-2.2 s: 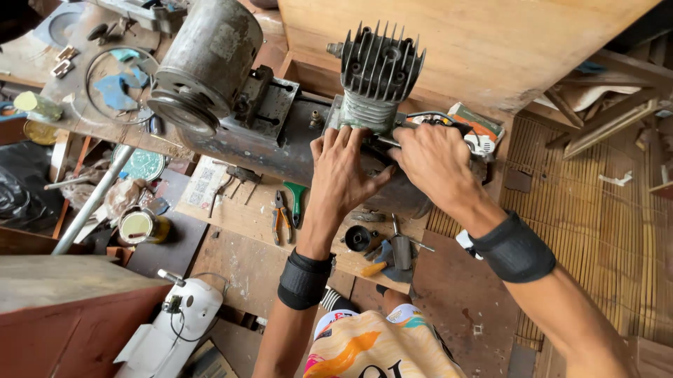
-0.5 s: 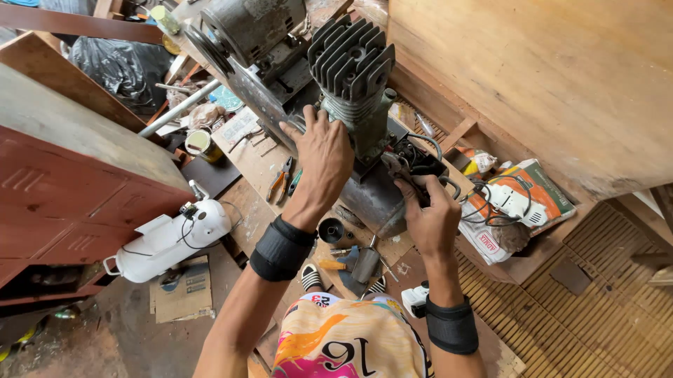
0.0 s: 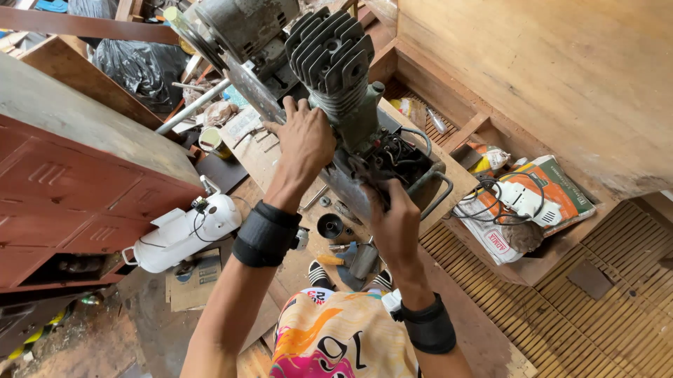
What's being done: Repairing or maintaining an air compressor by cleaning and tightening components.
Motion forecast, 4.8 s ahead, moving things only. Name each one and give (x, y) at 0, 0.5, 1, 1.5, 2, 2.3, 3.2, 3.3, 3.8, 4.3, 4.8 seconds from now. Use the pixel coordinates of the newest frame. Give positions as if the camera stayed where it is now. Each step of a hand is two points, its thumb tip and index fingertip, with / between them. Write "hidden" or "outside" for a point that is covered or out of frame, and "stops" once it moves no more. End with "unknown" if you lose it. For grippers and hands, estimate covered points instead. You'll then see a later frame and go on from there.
metal adjustable wrench: (374, 184) (360, 175) (355, 169) (352, 164) (340, 154) (342, 149) (353, 136) (370, 151) (370, 175) (357, 173) (354, 167)
left hand: (321, 134)/(318, 122) (328, 138)/(316, 130) (325, 135)/(322, 143) (331, 146)/(325, 149) (330, 142)/(328, 145) (333, 144)/(333, 147) (315, 135)/(326, 121) (316, 134)/(327, 129) (327, 133)/(327, 139) stops
right hand: (366, 187)/(377, 183) (358, 180)/(365, 173) (359, 181)/(365, 180) (352, 170)/(367, 180) (340, 164)/(355, 166) (349, 160)/(361, 164) (303, 135)/(300, 138) (317, 145)/(311, 149) (372, 192)/(383, 191) (356, 182)/(371, 186) (352, 179)/(364, 185)

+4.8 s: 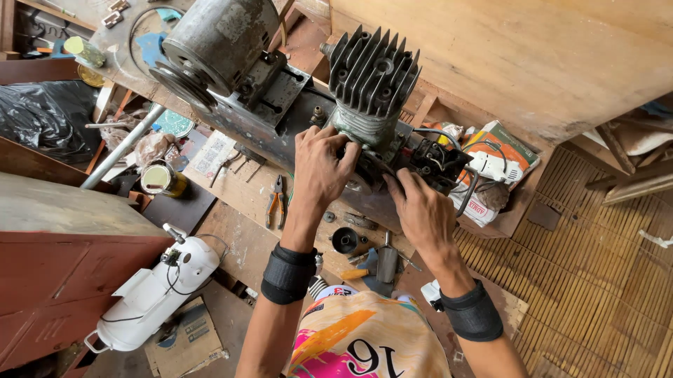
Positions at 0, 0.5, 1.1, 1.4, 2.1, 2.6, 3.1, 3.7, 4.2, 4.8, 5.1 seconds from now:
metal adjustable wrench: (385, 168) (382, 165) (383, 169) (383, 167) (380, 164) (380, 162) (381, 162) (375, 153) (338, 128) (378, 160) (399, 176)
left hand: (355, 144)/(352, 146) (355, 143)/(352, 148) (353, 143)/(354, 145) (352, 142)/(351, 142) (350, 142)/(350, 145) (346, 146)/(346, 149) (342, 150)/(343, 153) (339, 142)/(340, 152) (340, 146)/(345, 137) (342, 154)/(351, 139) (343, 145)/(346, 148)
right hand: (387, 180)/(399, 183) (386, 180)/(398, 181) (386, 180)/(394, 179) (385, 179)/(395, 179) (380, 176)/(394, 182) (373, 173)/(397, 168) (372, 170)/(400, 158) (380, 164)/(400, 170) (349, 154)/(352, 160) (356, 161)/(358, 171) (413, 194)/(420, 179)

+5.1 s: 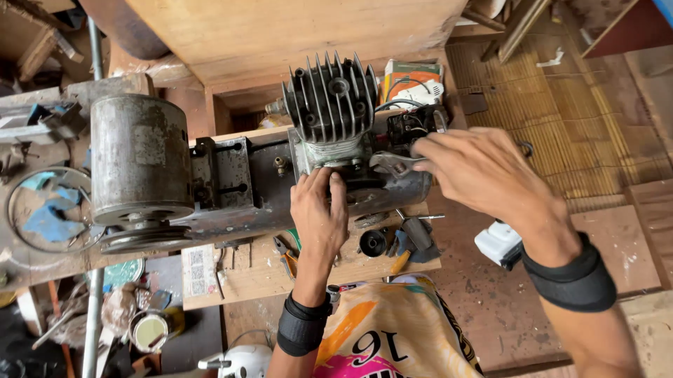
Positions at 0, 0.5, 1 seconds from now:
metal adjustable wrench: (405, 163) (394, 177) (388, 171)
right hand: (428, 167)/(424, 152) (401, 178)/(406, 168) (405, 173)/(402, 164)

